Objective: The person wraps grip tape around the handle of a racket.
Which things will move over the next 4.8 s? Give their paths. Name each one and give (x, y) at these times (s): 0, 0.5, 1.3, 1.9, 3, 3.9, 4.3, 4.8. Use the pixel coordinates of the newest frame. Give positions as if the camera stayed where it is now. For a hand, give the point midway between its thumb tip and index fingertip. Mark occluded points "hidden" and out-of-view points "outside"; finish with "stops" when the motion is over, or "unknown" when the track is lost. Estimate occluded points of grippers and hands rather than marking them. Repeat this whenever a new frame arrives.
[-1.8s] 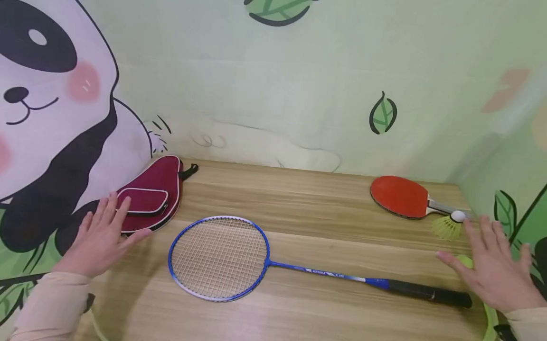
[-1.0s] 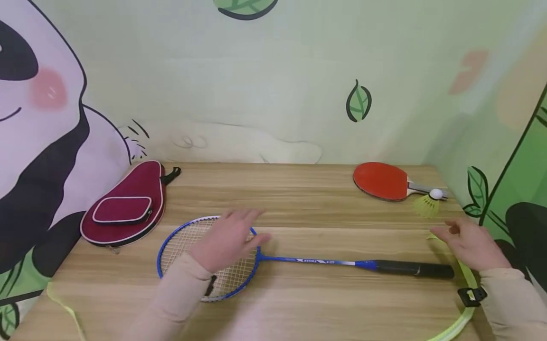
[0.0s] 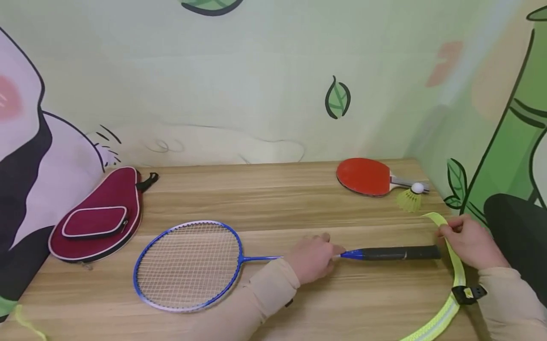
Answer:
blue badminton racket: (275, 258) (253, 223) (218, 208) (208, 214) (194, 196) (190, 194) stops
neon yellow grip tape: (457, 284) (442, 303) (323, 208) (296, 195) (304, 171) (308, 173) (311, 172) (303, 173)
left hand: (329, 249) (316, 215) (295, 192) (294, 194) (301, 173) (304, 172) (300, 171) (292, 172)
right hand: (426, 220) (434, 190) (335, 198) (323, 188) (323, 180) (321, 179) (317, 183) (310, 177)

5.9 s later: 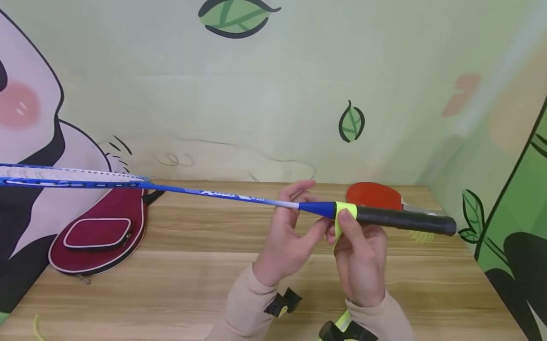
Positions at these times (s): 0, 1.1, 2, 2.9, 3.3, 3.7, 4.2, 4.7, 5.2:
blue badminton racket: (205, 193) (184, 199) (187, 204) (191, 201) (189, 197) (185, 198) (184, 198) (189, 192) (192, 192)
neon yellow grip tape: (344, 212) (327, 208) (331, 209) (334, 213) (331, 212) (327, 211) (326, 212) (329, 218) (334, 215)
left hand: (317, 199) (299, 193) (304, 203) (308, 203) (308, 193) (303, 193) (303, 196) (302, 201) (306, 199)
right hand: (332, 209) (315, 214) (319, 214) (322, 210) (320, 215) (315, 217) (314, 212) (316, 209) (321, 214)

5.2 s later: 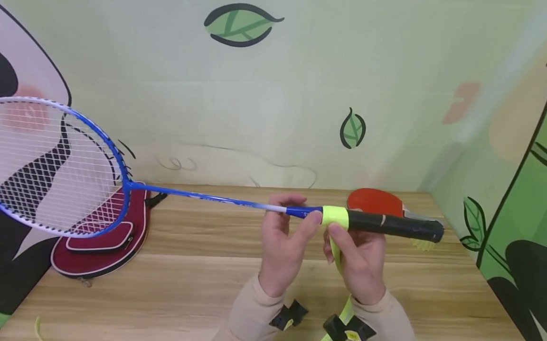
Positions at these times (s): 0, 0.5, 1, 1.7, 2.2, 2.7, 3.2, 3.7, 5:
blue badminton racket: (196, 195) (195, 196) (183, 212) (182, 212) (180, 218) (187, 214) (188, 213) (187, 217) (182, 222)
neon yellow grip tape: (335, 219) (332, 216) (326, 211) stops
left hand: (307, 203) (305, 200) (298, 195) (300, 199) (303, 202) (308, 201) (306, 199) (308, 205) (300, 206)
right hand: (322, 218) (320, 217) (322, 219) (317, 217) (322, 206) (323, 216) stops

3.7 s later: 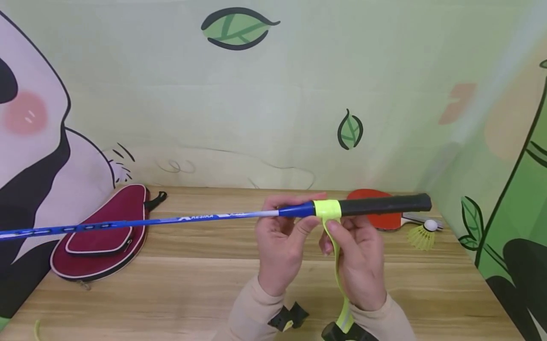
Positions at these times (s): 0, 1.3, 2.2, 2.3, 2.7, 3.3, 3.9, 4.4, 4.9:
blue badminton racket: (185, 219) (180, 223) (184, 215) (184, 213) (185, 209) (182, 210) (183, 202) (186, 200) (180, 200)
left hand: (305, 206) (297, 207) (302, 198) (301, 197) (301, 199) (297, 203) (294, 205) (298, 203) (297, 201)

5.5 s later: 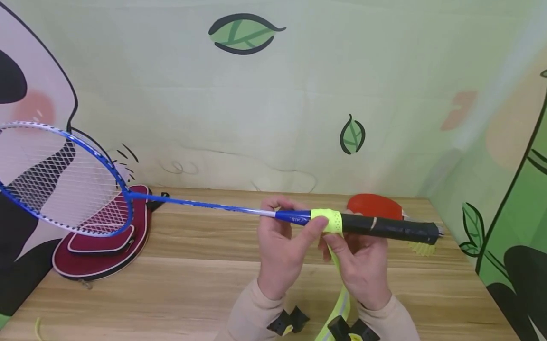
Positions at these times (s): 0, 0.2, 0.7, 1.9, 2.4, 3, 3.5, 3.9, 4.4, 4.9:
blue badminton racket: (188, 203) (189, 203) (196, 200) (198, 206) (200, 205) (199, 205) (196, 209) (192, 211) (188, 212) (191, 206)

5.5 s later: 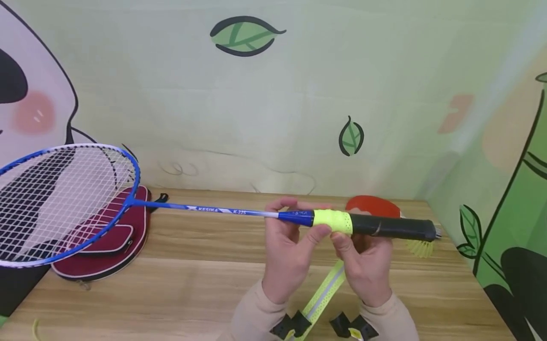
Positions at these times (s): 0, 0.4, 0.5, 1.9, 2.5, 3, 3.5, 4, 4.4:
blue badminton racket: (192, 207) (193, 208) (193, 208) (197, 200) (192, 197) (195, 195) (193, 199) (197, 203) (194, 205)

